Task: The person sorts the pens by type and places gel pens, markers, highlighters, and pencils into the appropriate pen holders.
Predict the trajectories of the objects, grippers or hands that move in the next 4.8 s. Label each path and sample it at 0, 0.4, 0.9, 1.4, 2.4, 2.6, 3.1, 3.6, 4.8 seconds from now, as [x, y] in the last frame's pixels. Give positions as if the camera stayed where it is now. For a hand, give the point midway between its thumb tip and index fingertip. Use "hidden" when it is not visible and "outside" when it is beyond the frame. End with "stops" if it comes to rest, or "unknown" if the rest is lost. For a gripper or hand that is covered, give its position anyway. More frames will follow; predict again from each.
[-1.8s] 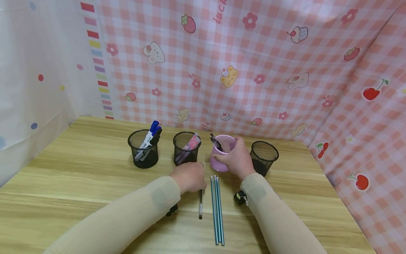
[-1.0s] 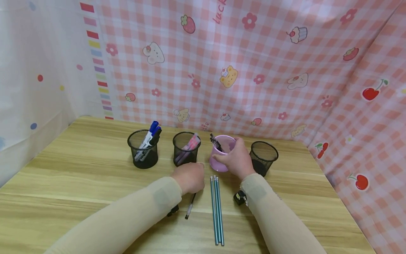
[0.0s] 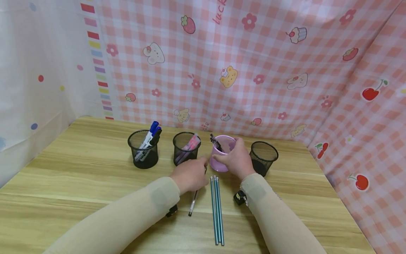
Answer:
black gel pen: [197, 192] [201, 189] [204, 184] [208, 177] [209, 156] [207, 150] [204, 138] [198, 130] [205, 139]
left hand: [207, 169] [209, 165] [210, 161] [211, 155] [204, 137] [201, 133] [193, 125] [185, 121] [193, 129]

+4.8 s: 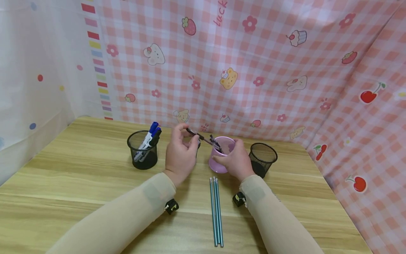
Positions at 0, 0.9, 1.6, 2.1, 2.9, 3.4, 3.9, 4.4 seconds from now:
black gel pen: [205, 140] [214, 145] [216, 146] [218, 147] hidden hidden hidden hidden
left hand: [193, 130] [201, 135] [204, 137] [204, 138] [208, 145] [207, 147] [207, 149] [207, 162]
right hand: [220, 149] [221, 148] [221, 148] [221, 148] [221, 148] [221, 149] [223, 148] [245, 141]

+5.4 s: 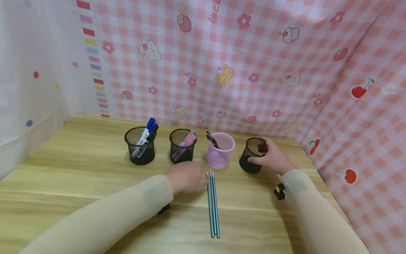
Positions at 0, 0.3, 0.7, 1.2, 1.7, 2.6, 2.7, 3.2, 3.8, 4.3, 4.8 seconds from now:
green pencil: [210, 204] [210, 204] [210, 204] [208, 204] [196, 202] [192, 200] [192, 200] [196, 193] [211, 176] [218, 157] [219, 140]
left hand: [205, 173] [207, 181] [208, 180] [207, 184] [204, 181] [204, 176] [204, 176] [209, 166] [215, 147] [212, 133] [207, 123]

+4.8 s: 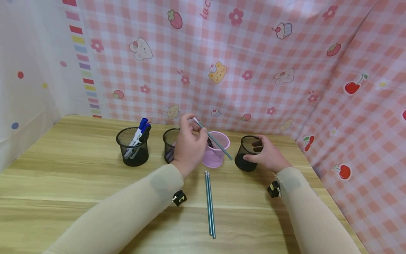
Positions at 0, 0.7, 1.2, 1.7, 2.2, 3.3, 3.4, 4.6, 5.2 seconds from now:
green pencil: [213, 139] [223, 131] [230, 135] [236, 140] [246, 148] [245, 143] stops
left hand: [200, 122] [205, 119] [212, 122] [219, 125] [224, 128] [219, 167] [212, 170] [205, 181] [204, 182]

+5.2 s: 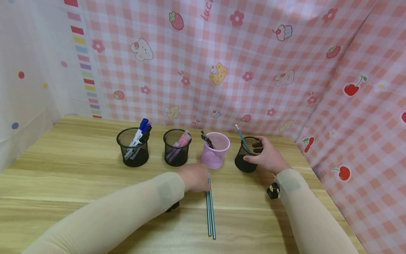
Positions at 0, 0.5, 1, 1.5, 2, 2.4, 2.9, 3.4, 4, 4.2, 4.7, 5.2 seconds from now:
green pencil: [207, 204] [207, 204] [203, 204] [194, 203] [191, 202] [191, 200] [198, 192] [212, 180] [217, 160] [218, 152] [220, 136] [229, 134]
left hand: [204, 183] [204, 183] [203, 184] [201, 180] [203, 177] [204, 173] [209, 162] [211, 150] [204, 137] [203, 131] [202, 123] [211, 123]

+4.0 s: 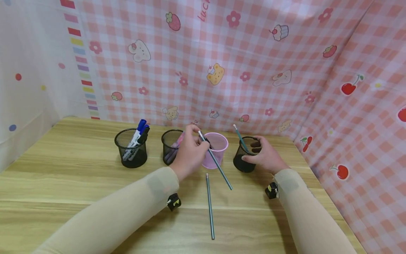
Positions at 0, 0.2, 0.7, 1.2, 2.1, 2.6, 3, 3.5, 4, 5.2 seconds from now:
green pencil: [216, 160] [216, 152] [218, 136] [227, 135] [246, 150] stops
green pencil: [210, 206] [210, 206] [210, 206] [210, 206] [210, 206] [210, 206] [210, 206] [210, 206] [210, 206] [202, 206]
left hand: [202, 137] [200, 132] [199, 123] [209, 123] [220, 131] [225, 141] [221, 160] [209, 178] [208, 186] [205, 184]

